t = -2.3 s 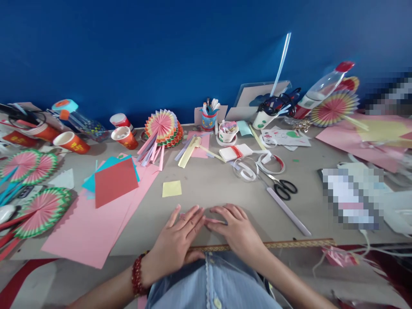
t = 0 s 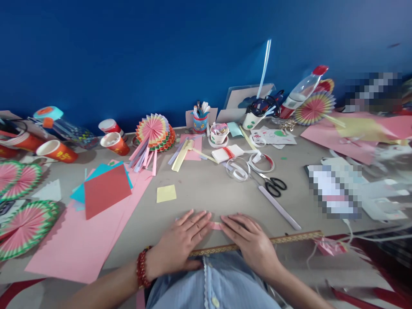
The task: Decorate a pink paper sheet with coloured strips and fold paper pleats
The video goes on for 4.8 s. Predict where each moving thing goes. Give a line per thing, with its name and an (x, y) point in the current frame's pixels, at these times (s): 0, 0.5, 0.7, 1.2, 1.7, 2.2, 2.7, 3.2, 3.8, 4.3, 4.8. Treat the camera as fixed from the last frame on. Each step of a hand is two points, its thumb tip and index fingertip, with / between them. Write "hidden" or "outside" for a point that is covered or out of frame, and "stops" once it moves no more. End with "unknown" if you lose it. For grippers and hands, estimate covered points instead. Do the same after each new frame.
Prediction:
pleated pink paper with coloured stripes: (215, 226) (207, 223) (206, 225) (203, 222) (202, 199) (205, 192) (211, 189) (214, 184) (224, 179) (229, 183) (235, 184)
left hand: (204, 262)/(215, 222) (194, 260)/(198, 216) (189, 233)/(199, 215) (188, 222)/(195, 220) (199, 203)/(202, 196) (200, 192)/(207, 199) (205, 192)/(212, 199) (203, 187)/(210, 190) (202, 188)/(202, 193) (202, 187)/(202, 192) (203, 192)/(206, 191)
right hand: (235, 233)/(219, 224) (236, 233)/(219, 226) (223, 227)/(219, 226) (218, 223)/(214, 217) (214, 200)/(211, 202) (210, 193)/(213, 199) (213, 193)/(216, 195) (213, 199)/(214, 180) (222, 182)/(221, 180) (220, 183)/(218, 186) (216, 188)/(216, 192)

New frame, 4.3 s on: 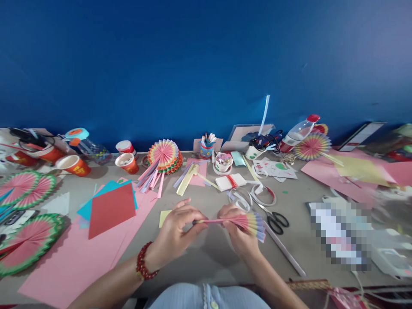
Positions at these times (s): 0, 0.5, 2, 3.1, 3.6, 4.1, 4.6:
pleated pink paper with coloured stripes: (232, 222) (238, 225) (212, 225) (183, 183) (183, 180) (180, 182) (180, 182)
left hand: (206, 222)/(206, 227) (208, 227)/(210, 226) (198, 231)/(199, 229) (179, 191)/(178, 180) (180, 186)/(179, 175) (175, 205)/(178, 207) (113, 249)/(103, 228)
right hand: (223, 219)/(221, 221) (219, 224)/(219, 227) (231, 216)/(225, 220) (212, 210)/(209, 204) (212, 211)/(208, 205) (210, 212)/(206, 212) (207, 214)/(204, 215)

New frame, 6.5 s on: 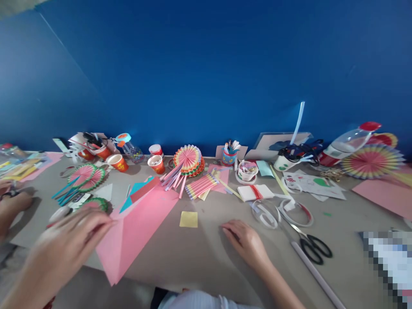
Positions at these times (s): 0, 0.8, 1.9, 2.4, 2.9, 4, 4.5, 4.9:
large pink paper sheet: hidden (128, 235) (165, 246) (239, 240) (256, 250) (257, 262) (247, 265) (241, 276)
red paper square: (145, 189) (145, 189) (145, 189) (138, 197) stops
blue paper squares: (136, 191) (136, 191) (136, 191) (158, 193) (157, 193) (155, 198) stops
right hand: (227, 228)/(221, 229) (150, 237)/(152, 237) (189, 229)/(185, 229) (273, 222)/(270, 212) (293, 246)/(288, 233) (294, 256)/(284, 242) (304, 287)/(287, 267) (294, 308)/(273, 284)

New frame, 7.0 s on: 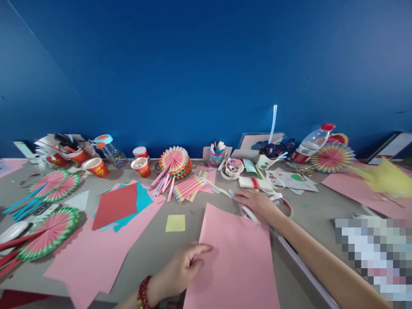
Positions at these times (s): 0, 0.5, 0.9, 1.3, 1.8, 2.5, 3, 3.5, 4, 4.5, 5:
pleated pink paper with coloured stripes: (189, 186) (189, 186) (189, 186) (189, 186) (189, 186) (189, 186) (192, 184) (173, 177) (173, 188) (169, 191) (169, 191)
thin white tape roll: (250, 213) (248, 211) (233, 204) (218, 184) (214, 185) stops
left hand: (201, 261)/(213, 248) (200, 262)/(211, 250) (200, 263)/(212, 252) (200, 263)/(211, 253) (199, 259)/(209, 245) (191, 204)/(192, 192) (188, 187)/(190, 179) (174, 179)/(173, 169) (166, 191)/(171, 184) (178, 210)/(186, 199) (179, 285)/(214, 278)
right hand: (242, 204)/(232, 200) (249, 198)/(242, 196) (239, 200)/(229, 198) (225, 188)/(216, 182) (234, 211)/(225, 207) (252, 253)/(241, 241) (253, 252)/(242, 240) (253, 252)/(242, 240) (253, 251)/(242, 241) (257, 251)/(245, 241) (285, 286)/(257, 262)

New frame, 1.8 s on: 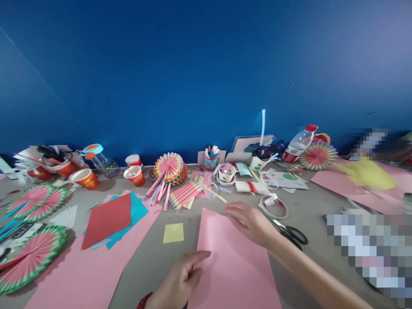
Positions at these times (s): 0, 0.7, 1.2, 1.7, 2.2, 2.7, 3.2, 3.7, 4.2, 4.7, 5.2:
pleated pink paper with coloured stripes: (185, 194) (185, 194) (189, 190) (169, 185) (170, 196) (165, 201) stops
large pink paper sheet: (233, 257) (233, 257) (233, 257) (233, 257) (233, 257) (233, 257) (238, 261) (233, 252) (226, 235) (224, 234) (227, 237)
left hand: (200, 270)/(209, 253) (189, 212)/(189, 199) (185, 194)/(187, 185) (170, 187)/(169, 176) (163, 200)/(168, 192) (176, 219)/(183, 207) (180, 302)/(217, 290) (196, 253)/(196, 264) (212, 268)/(218, 238) (230, 287)/(226, 240) (219, 261)/(226, 242)
right hand: (233, 216)/(223, 212) (253, 258)/(242, 245) (254, 256)/(242, 245) (254, 256)/(242, 245) (254, 256)/(242, 246) (257, 255)/(245, 246) (288, 289)/(259, 267) (281, 273)/(273, 273) (254, 228)/(255, 234) (251, 223)/(244, 211) (254, 233)/(248, 221)

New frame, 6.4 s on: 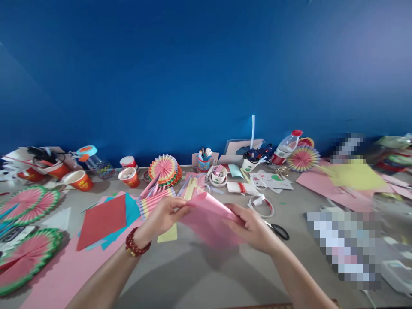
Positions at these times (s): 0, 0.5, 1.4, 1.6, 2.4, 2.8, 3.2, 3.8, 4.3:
large pink paper sheet: (211, 219) (216, 234) (221, 239) (219, 243) (230, 218) (223, 231) (228, 234) (231, 251) (233, 258)
left hand: (193, 207)/(188, 216) (186, 228)/(188, 235) (182, 231)/(189, 233) (188, 231)/(192, 230) (177, 222)/(176, 231) (179, 230)/(170, 247) (209, 268)/(221, 252) (193, 241)/(196, 226) (179, 244)/(174, 270)
right hand: (225, 219)/(219, 211) (227, 221)/(234, 227) (225, 212)/(230, 220) (222, 217)/(228, 224) (253, 229)/(238, 218) (224, 257)/(216, 246) (232, 254)/(225, 249) (255, 235)/(250, 218) (257, 241)/(247, 237)

